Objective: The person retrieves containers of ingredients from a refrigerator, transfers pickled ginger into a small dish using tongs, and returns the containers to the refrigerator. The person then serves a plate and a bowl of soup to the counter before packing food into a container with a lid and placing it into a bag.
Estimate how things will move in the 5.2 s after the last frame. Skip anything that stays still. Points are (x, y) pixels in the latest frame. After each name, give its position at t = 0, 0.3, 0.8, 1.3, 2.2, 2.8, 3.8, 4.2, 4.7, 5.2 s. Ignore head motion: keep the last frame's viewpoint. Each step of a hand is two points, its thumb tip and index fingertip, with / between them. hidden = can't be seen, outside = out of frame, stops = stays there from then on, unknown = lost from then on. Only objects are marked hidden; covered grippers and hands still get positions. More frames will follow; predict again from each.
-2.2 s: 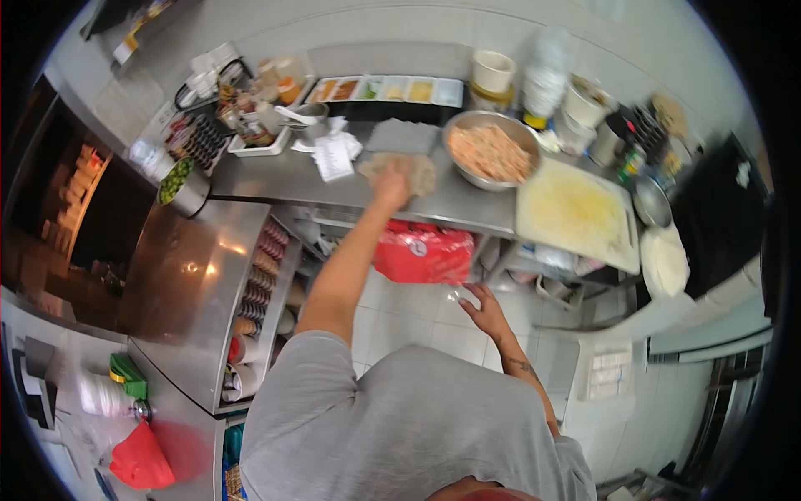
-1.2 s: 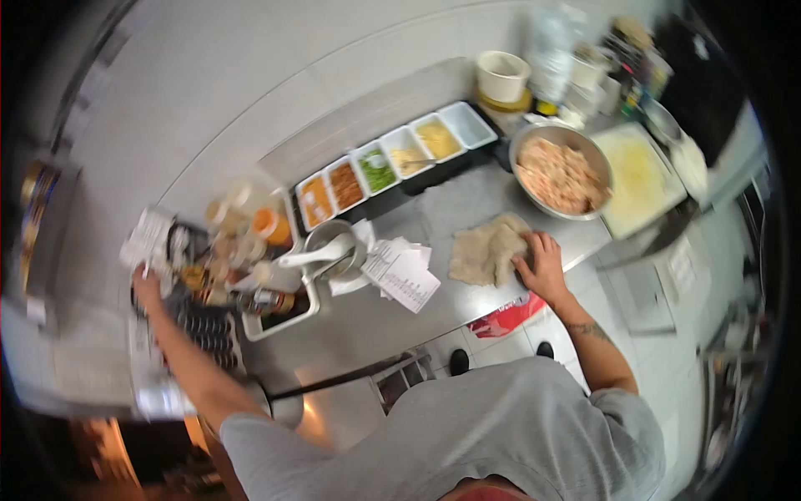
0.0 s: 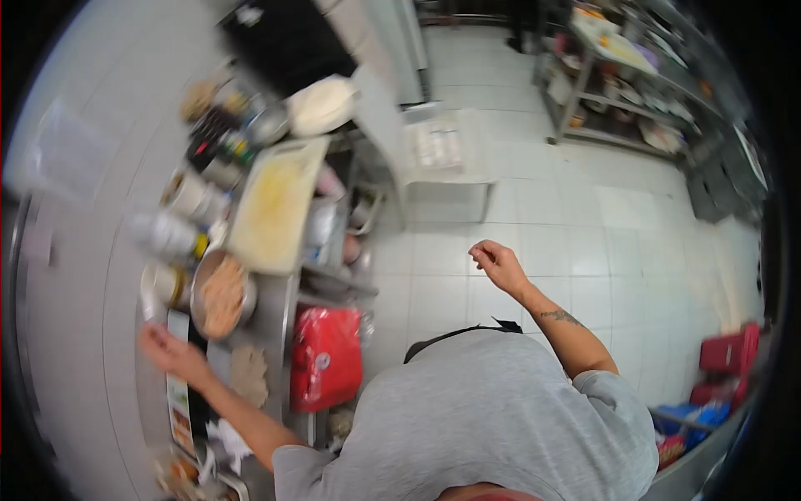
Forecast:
small white dish: (153, 309) (454, 123) (584, 57) (621, 45) (598, 6) hidden hidden hidden hidden hidden
glass refrigerator door: (416, 44) (416, 44) (416, 44) (416, 44) (416, 44) (416, 44) outside outside (455, 8) (455, 8)
left hand: (156, 328)/(148, 322) (440, 143)/(444, 134) (570, 73)/(578, 67) (609, 48)/(612, 43) outside outside (452, 1)/(452, 6) (468, 9)/(463, 13) (499, 35)/(500, 42) (451, 34)/(456, 37)
right hand: (474, 253)/(473, 254) (554, 182)/(542, 187) (589, 74)/(581, 75) (628, 57)/(624, 57) outside outside/(524, 0) outside outside outside (390, 1)/(389, 1)

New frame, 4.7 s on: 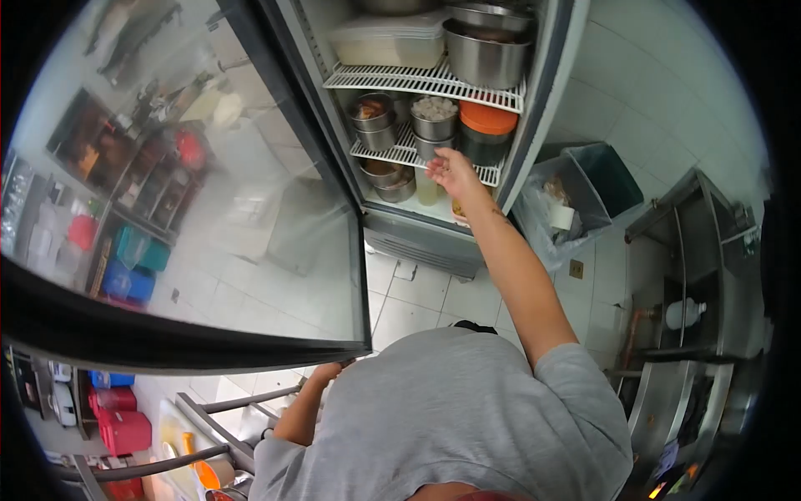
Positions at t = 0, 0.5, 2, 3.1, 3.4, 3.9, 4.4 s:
stacked steel pots with pale seafood pieces: (433, 125) (434, 128) (484, 157) stops
white tub of green vegetables: hidden hidden hidden hidden (425, 95) (402, 114) (390, 72)
left hand: (353, 362)/(351, 359) (369, 263)/(367, 273) (425, 102)/(432, 94) (420, 96)/(419, 85) (415, 118)/(413, 111) (385, 137)/(387, 129) (363, 98)/(357, 86)
right hand: (437, 149)/(438, 152) (446, 142)/(450, 141) (486, 186)/(492, 186) stops

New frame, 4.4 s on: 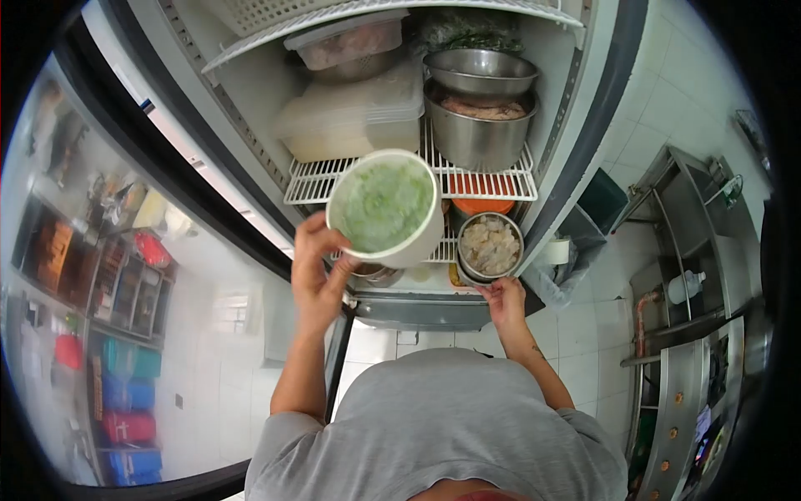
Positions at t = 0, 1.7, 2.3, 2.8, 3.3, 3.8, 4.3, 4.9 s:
stacked steel pots with pale seafood pieces: (489, 247) (489, 246) (489, 246) (491, 249) (491, 248) (489, 246) (493, 265) (475, 319)
steel pot of browned meat: (417, 216) (417, 216) (417, 216) (417, 216) (417, 216) (417, 216) (411, 220) (398, 372)
right hand: (497, 280)/(502, 279) (496, 280)/(502, 279) (498, 281)/(503, 276) (500, 277)/(501, 267) (500, 274)/(501, 265) (505, 271)/(503, 266) (513, 275)/(504, 264) (496, 322)/(484, 320)

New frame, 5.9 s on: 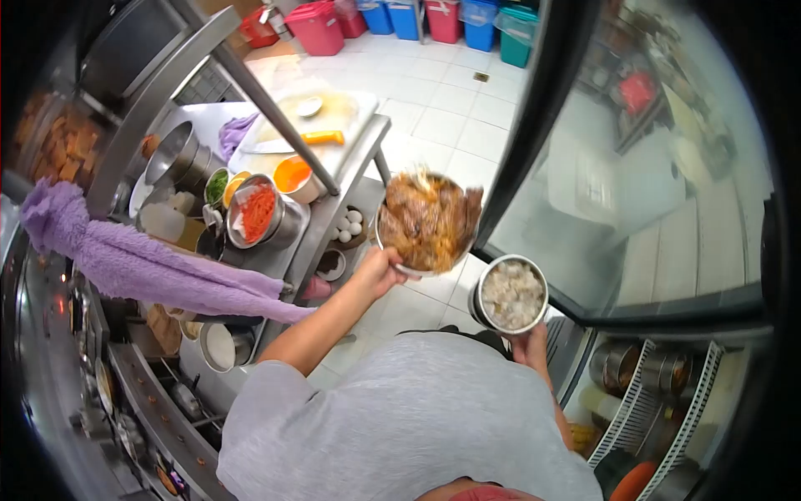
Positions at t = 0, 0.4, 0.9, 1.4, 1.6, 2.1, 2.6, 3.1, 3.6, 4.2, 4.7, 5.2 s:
small white dish: (309, 106) (309, 106) (309, 106) (309, 106) (309, 106) (313, 121) (331, 123) (324, 130) stops
glass refrigerator door: (632, 175) (637, 183) (662, 179) stops
stacked steel pots with pale seafood pieces: (511, 296) (441, 185) (445, 128) (424, 79) (383, 73) (330, 84) (300, 90) stops
steel pot of browned meat: (425, 223) (366, 100) (285, 76) (261, 98) (257, 109) stops
left hand: (398, 260)/(409, 246) (362, 139)/(369, 131) (299, 92)/(296, 93) (270, 102)/(270, 107) (260, 109)/(267, 108) (303, 124)/(295, 129) (319, 121)/(311, 123) (508, 227)/(519, 221) (641, 428)/(645, 428) (648, 413)/(652, 411) (641, 439)/(649, 438) (628, 448)/(653, 434)
right hand: (525, 316)/(520, 301) (464, 196)/(452, 192) (468, 138)/(457, 137) (447, 87)/(437, 87) (409, 79)/(403, 79) (355, 81)/(356, 81) (332, 88)/(333, 93) (520, 220)/(516, 226) (602, 427)/(598, 424) (617, 455)/(617, 452) stops

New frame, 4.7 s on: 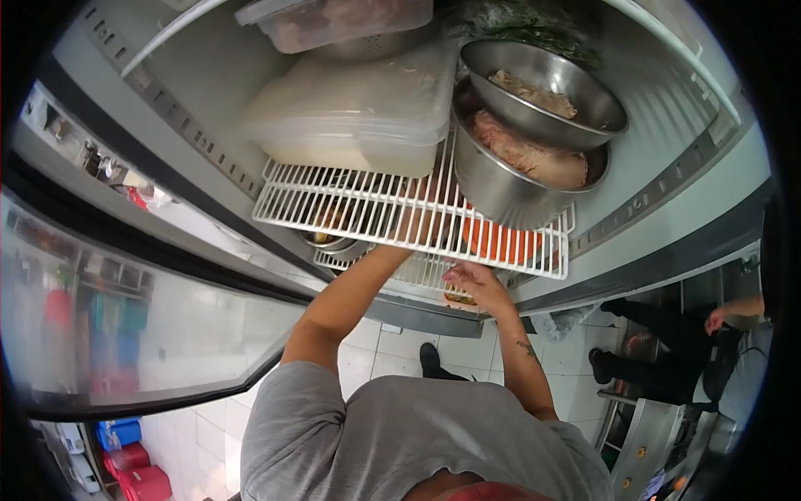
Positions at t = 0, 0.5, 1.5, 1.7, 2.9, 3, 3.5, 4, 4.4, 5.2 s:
clear plastic container of pickled ginger: hidden (416, 253) (336, 380) (332, 385) (277, 399) (266, 408) (197, 449) (162, 483) (163, 497) outside
clear plastic lid: hidden hidden (331, 367) (277, 377) (261, 412) (253, 423) (205, 471) (181, 500) outside outside
left hand: (431, 217)/(431, 200) (435, 261)/(415, 216) (333, 408)/(314, 365) (274, 392)/(283, 368) (237, 416)/(245, 413) (223, 434)/(237, 439) (197, 500)/(191, 497) outside outside outside
right hand: (454, 276)/(448, 272) (456, 275)/(446, 270) (357, 373)/(332, 357) (343, 376)/(313, 374) (280, 381)/(262, 394) (264, 388)/(251, 403) (186, 435)/(195, 454) (148, 472)/(166, 491) (151, 489)/outside outside

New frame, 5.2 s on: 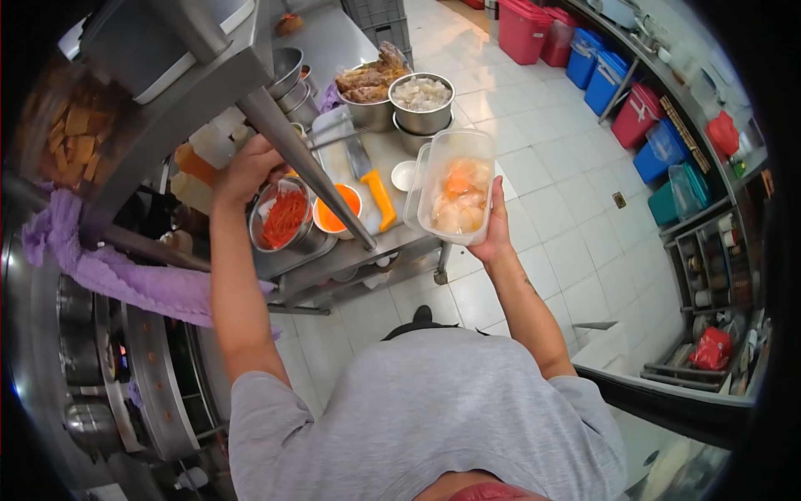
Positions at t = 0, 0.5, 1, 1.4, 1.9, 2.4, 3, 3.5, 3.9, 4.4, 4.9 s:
clear plastic container of pickled ginger: (457, 187) (452, 191) (458, 203) (456, 199) (465, 205) (455, 201) (461, 202) (466, 202) (466, 205) (457, 201) (460, 200)
clear plastic lid: (423, 190) (419, 189) (428, 199) (427, 194) (436, 202) (427, 197) (432, 198) (436, 199) (437, 200) (429, 201) (430, 199)
metal tongs: (319, 138) (442, 161) (454, 172) (429, 152) (379, 137) (376, 141) (444, 181) (412, 146) (390, 159) (425, 179) (432, 184)
pale slices of pickled ginger: hidden hidden (469, 188) (457, 174) (401, 145) (404, 165) (404, 165) (404, 165) (404, 165) hidden hidden
orange pickled slice: hidden hidden hidden hidden hidden hidden (450, 187) (431, 160) (406, 173) hidden hidden
left hand: (297, 145)/(302, 147) (434, 154)/(435, 145) (434, 165)/(438, 161) (406, 145)/(410, 136) (358, 135)/(357, 126) (353, 139)/(358, 128) (419, 169)/(425, 167) (387, 135)/(391, 129) (369, 151)/(373, 146) (398, 166)/(404, 161) (407, 170)/(411, 165)
right hand: (502, 177)/(458, 174) (491, 180)/(453, 175) (496, 191)/(460, 186) (496, 191)/(457, 185) (503, 200)/(468, 192) (493, 194)/(457, 189) unknown

